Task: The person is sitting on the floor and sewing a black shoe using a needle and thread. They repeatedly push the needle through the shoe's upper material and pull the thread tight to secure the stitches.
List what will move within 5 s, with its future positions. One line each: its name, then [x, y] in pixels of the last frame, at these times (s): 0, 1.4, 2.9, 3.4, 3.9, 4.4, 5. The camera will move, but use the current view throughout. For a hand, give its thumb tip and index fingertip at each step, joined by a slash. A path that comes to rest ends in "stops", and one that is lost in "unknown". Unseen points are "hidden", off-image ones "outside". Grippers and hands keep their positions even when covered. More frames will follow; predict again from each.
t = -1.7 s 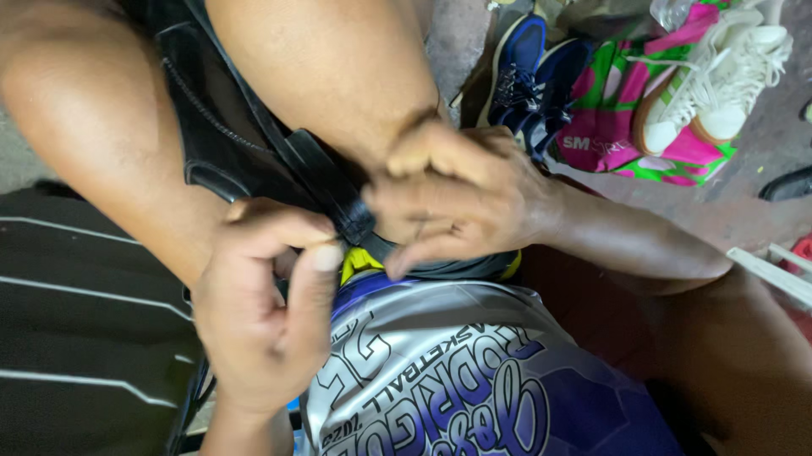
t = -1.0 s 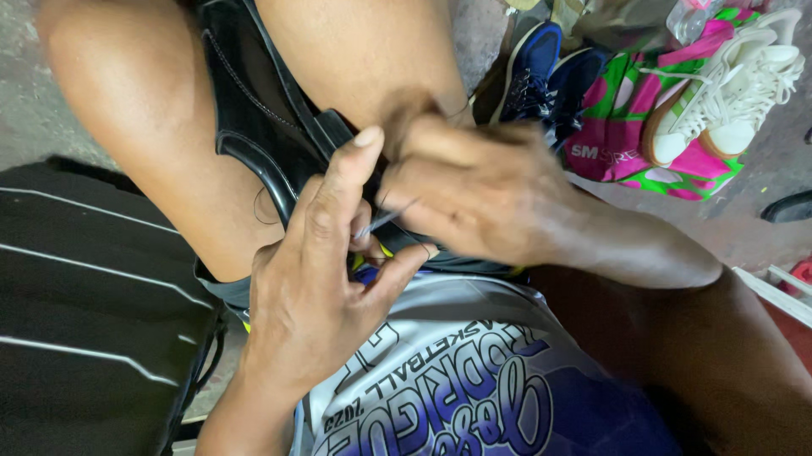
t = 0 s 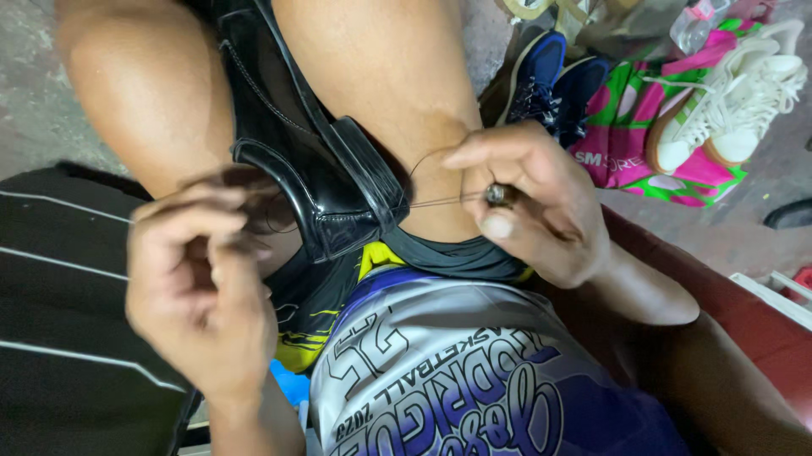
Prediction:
black leather lace-up shoe: [285, 120] [320, 95] [274, 81] [293, 109] [271, 101] [214, 126] [262, 48]
sewing awl with needle tip: [495, 195] [481, 178] [394, 195] [450, 158] [502, 123] [491, 148] [477, 177]
black sewing thread: [425, 190] [224, 236] [469, 115] [454, 118] [427, 163] [421, 114] [445, 130]
left hand: [256, 216]/[261, 198] [360, 210]/[362, 192] [358, 210]/[347, 209] [314, 235]/[335, 188] [357, 229]/[345, 208] [277, 185]/[245, 147] [358, 186]/[326, 157]
right hand: [471, 217]/[445, 154] [421, 211]/[432, 152] [353, 196]/[390, 200] [468, 117]/[466, 147] [479, 131]/[482, 151] [656, 44]/[624, 31] [750, 116]/[727, 96]

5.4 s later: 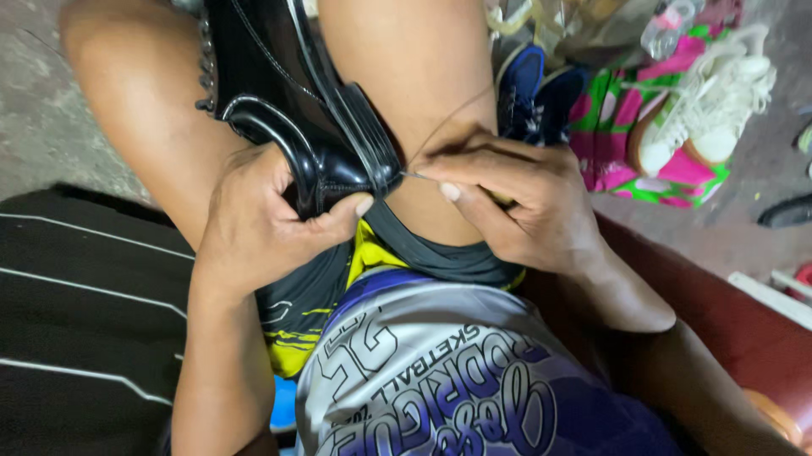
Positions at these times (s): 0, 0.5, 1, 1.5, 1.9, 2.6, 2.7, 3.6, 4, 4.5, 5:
black leather lace-up shoe: [279, 76] [260, 80] [244, 91] [253, 104] [254, 109] [274, 121] [273, 127] [308, 112] [309, 82] [258, 84] [273, 81]
sewing awl with needle tip: [463, 186] [404, 182] [404, 187] [392, 189] [408, 192] [400, 207] [401, 207] [471, 174] [481, 164] [471, 182] [428, 198]
black sewing thread: [447, 120] [447, 120] [447, 120] [447, 120] [447, 120] [447, 120] [447, 120] [198, 262] [182, 257] [330, 183] [475, 111]
left hand: [366, 201]/[337, 176] [367, 211]/[339, 186] [379, 223]/[350, 191] [374, 217]/[331, 203] [380, 226]/[356, 189] [391, 230]/[335, 208] [388, 229]/[333, 205] [191, 271]/[165, 264] [306, 273]/[289, 279] [343, 211]/[342, 202] [343, 227]/[323, 236]
right hand: [444, 180]/[423, 163] [432, 191]/[402, 171] [439, 188]/[410, 172] [429, 202]/[401, 179] [437, 186]/[420, 179] [436, 204]/[412, 190] [434, 210]/[424, 199] [432, 187]/[448, 177] [452, 181]/[458, 169] [449, 197]/[447, 185] [442, 202]/[446, 189]

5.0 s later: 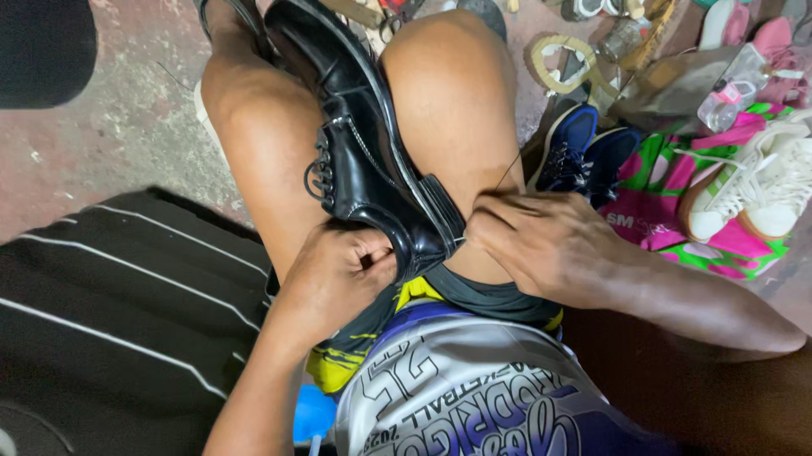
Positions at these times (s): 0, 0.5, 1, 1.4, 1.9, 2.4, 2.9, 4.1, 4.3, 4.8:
black leather lace-up shoe: [358, 146] [353, 140] [330, 159] [330, 159] [330, 159] [330, 159] [330, 159] [339, 163] [337, 162] [344, 167]
sewing awl with needle tip: [467, 238] [457, 228] [521, 211] [509, 226] [496, 243] [443, 229] hidden [460, 244] [465, 240] [510, 255]
black sewing thread: [510, 171] [497, 164] [464, 221] [454, 235] [436, 255] [459, 300] [456, 221] [309, 261] [306, 257] [456, 213]
left hand: [391, 258]/[374, 264] [389, 256]/[379, 253] [344, 251]/[337, 238] [443, 271]/[427, 255] [394, 285]/[400, 228] [468, 304]/[406, 193] [470, 303]/[394, 191] [231, 255]/[215, 295] [275, 237]/[275, 243] [366, 254]/[346, 261]
right hand: [478, 243]/[483, 232] [455, 247]/[481, 221] [485, 227]/[537, 204] [473, 244]/[521, 219] [473, 263]/[482, 251] [463, 225]/[468, 211] [598, 182]/[596, 168] [411, 267]/[425, 212] [414, 267]/[429, 209] [485, 292]/[467, 186]

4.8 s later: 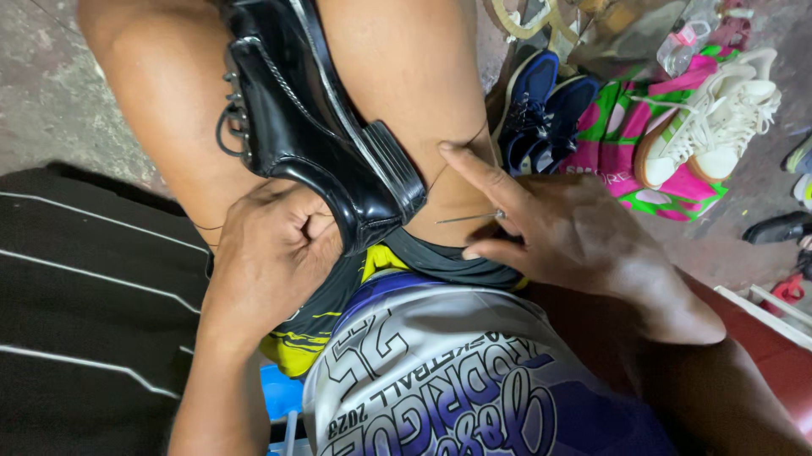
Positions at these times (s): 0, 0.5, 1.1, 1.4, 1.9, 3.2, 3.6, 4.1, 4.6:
black leather lace-up shoe: [298, 108] [270, 101] [283, 71] [275, 69] [261, 72] [266, 92] [214, 106] [294, 90] [275, 53]
sewing awl with needle tip: [497, 215] [493, 192] [404, 196] [403, 197] [415, 181] [456, 174] [532, 102] [517, 117] [496, 128]
black sewing thread: [444, 167] [434, 202] [477, 130] [473, 136] [438, 125] [433, 119] [452, 172] [459, 169] [450, 158]
left hand: [334, 220]/[310, 230] [322, 227]/[311, 233] [350, 234]/[336, 237] [347, 232]/[337, 238] [305, 224]/[302, 231] [290, 200]/[295, 201] [288, 206]/[295, 205] [337, 241]/[343, 208] [356, 203]/[347, 185]
right hand: [469, 256]/[448, 137] [448, 211]/[465, 206] [354, 194]/[390, 197] [349, 195]/[386, 199] [366, 193]/[388, 197] [423, 182]/[426, 197] [546, 121]/[519, 125] [524, 125]/[506, 121] [497, 141]/[483, 132]

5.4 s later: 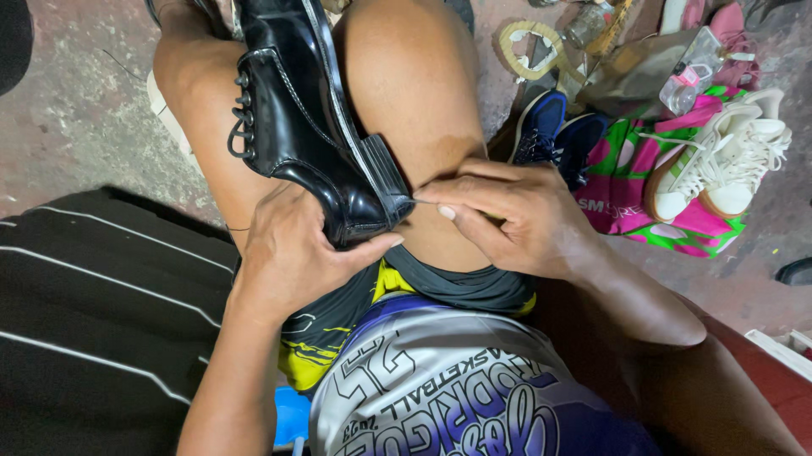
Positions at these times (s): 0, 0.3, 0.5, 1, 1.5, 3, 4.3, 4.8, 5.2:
black leather lace-up shoe: [298, 108] [298, 106] [296, 110] [307, 112] [308, 111] [337, 108] [302, 127] stops
sewing awl with needle tip: [425, 200] [416, 204] [412, 204] [410, 204] [421, 203] [458, 182] [410, 206] [401, 207] [411, 200]
black sewing thread: [236, 229] [236, 229] [236, 229] [236, 229] [236, 229] [279, 248] hidden hidden hidden
left hand: [397, 241]/[360, 199] [396, 239]/[356, 198] [398, 239]/[358, 196] [408, 233]/[351, 220] [404, 245]/[333, 229] [266, 274]/[242, 245] [333, 230]/[316, 245] [323, 236]/[327, 245] [331, 235]/[322, 241]
right hand: [453, 206]/[426, 189] [455, 211]/[425, 193] [449, 212]/[421, 192] [460, 228]/[424, 193] [439, 210]/[432, 199] [420, 196]/[441, 189] [423, 217]/[430, 201] [436, 223]/[419, 203] [416, 223]/[428, 194]

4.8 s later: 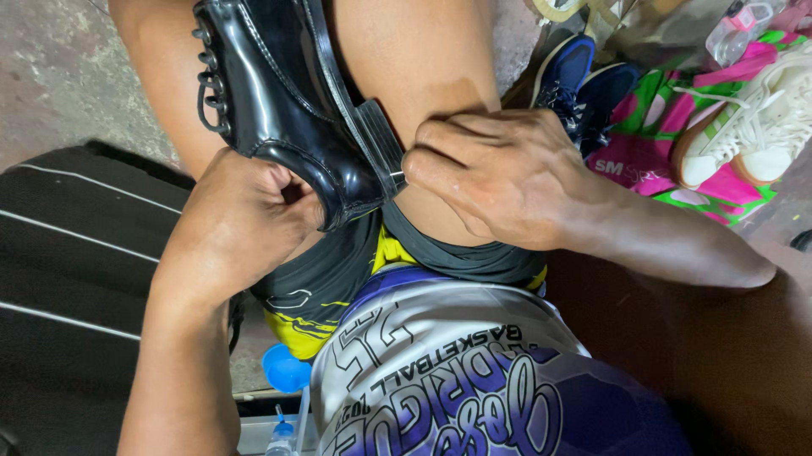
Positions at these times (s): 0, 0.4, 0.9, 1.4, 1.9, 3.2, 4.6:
black leather lace-up shoe: [273, 76] [278, 79] [274, 74] [265, 66] [265, 66] [265, 66] [301, 41]
sewing awl with needle tip: [402, 172] [413, 165] [469, 123] [502, 159] [422, 209] hidden [456, 186]
black sewing thread: hidden hidden [430, 140] [426, 176] hidden [449, 130] [266, 207]
left hand: [314, 204]/[319, 214] [323, 204]/[312, 211] [319, 198]/[307, 212] [293, 210]/[270, 200] [372, 197]/[362, 198] [441, 219]/[353, 95] [197, 214]/[176, 278]
right hand: [441, 191]/[423, 168] [420, 192]/[434, 158] [431, 172]/[504, 117] [456, 179]/[525, 151] [427, 240]/[445, 174] [690, 26]/outside [384, 220]/[404, 145]

